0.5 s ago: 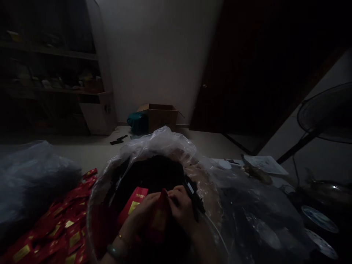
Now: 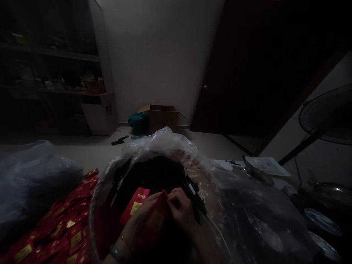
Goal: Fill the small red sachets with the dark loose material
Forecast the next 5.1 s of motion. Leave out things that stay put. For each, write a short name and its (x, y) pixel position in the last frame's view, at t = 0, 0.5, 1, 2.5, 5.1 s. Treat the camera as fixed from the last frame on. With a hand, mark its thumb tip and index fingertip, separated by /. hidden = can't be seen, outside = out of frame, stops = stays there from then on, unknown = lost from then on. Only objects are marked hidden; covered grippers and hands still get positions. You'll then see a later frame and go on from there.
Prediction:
red sachet with gold label: (156, 216) (161, 202) (165, 212) (164, 209) hidden
right hand: (168, 199)/(169, 203) (165, 206)/(169, 197) (161, 224)/(161, 226) (165, 200)/(164, 209) (178, 158)/(165, 162)

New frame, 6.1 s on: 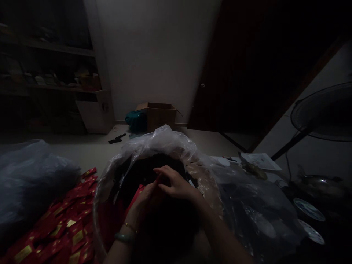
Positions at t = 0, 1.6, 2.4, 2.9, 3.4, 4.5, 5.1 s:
red sachet with gold label: (158, 191) hidden hidden hidden (161, 191) (158, 185) (163, 185)
right hand: (161, 185)/(153, 171) (167, 192)/(169, 174) (168, 172)/(165, 169) (169, 173)/(162, 166) (162, 178)/(164, 184) (156, 177)/(159, 181) (159, 172)/(166, 175)

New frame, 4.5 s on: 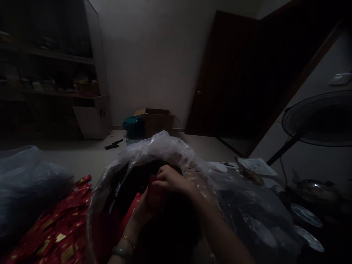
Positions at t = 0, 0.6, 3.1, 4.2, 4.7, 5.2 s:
red sachet with gold label: (156, 193) (160, 193) (156, 212) (158, 216) (159, 208) (160, 211)
black corded handheld heat sealer: hidden hidden hidden (173, 196) (177, 190) (176, 190)
left hand: (152, 185)/(160, 184) (160, 191)/(165, 193) (157, 185)/(166, 189) (168, 210)/(169, 202) (157, 188)/(168, 202) (156, 188)/(170, 203)
right hand: (153, 185)/(157, 189) (156, 179)/(163, 183) unknown

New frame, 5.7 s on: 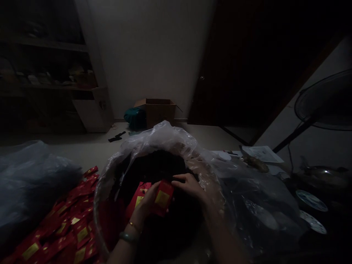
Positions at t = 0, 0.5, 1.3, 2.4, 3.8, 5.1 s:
red sachet with gold label: (162, 198) (163, 198) hidden (171, 190) hidden hidden
red sachet with gold label: (139, 198) (139, 198) (139, 198) hidden (151, 191) (162, 190)
black corded handheld heat sealer: (177, 179) (177, 179) (192, 184) (201, 191) stops
right hand: (172, 182)/(169, 182) (172, 182)/(169, 181) (190, 188)/(189, 187) (172, 181)/(174, 181) (167, 183)/(167, 168) (168, 182)/(165, 177)

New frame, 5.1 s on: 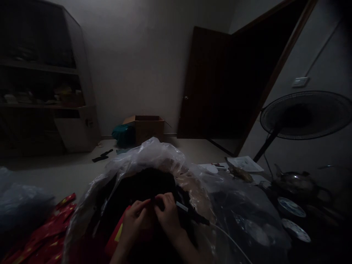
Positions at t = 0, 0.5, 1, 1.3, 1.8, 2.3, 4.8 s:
red sachet with gold label: (149, 216) (150, 216) (153, 213) (157, 210) (151, 216) (155, 215) (138, 216)
right hand: (156, 205)/(153, 200) (157, 210)/(156, 204) (156, 215)/(156, 208) (157, 209)/(157, 208) (154, 220)/(152, 220) (153, 223)/(152, 230) (140, 185)/(146, 176)

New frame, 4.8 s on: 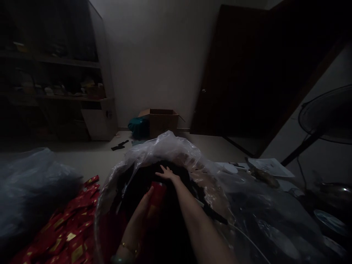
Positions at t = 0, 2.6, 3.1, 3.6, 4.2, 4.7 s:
red sachet with gold label: (156, 202) (164, 204) (163, 201) (168, 203) (166, 206) (176, 202)
left hand: (154, 183)/(163, 189) (163, 192)/(168, 199) unknown
right hand: (155, 174)/(160, 166) (173, 190)/(168, 179) (170, 204)/(168, 196) (179, 192)/(173, 188) (169, 196)/(172, 198) (179, 188)/(182, 199)

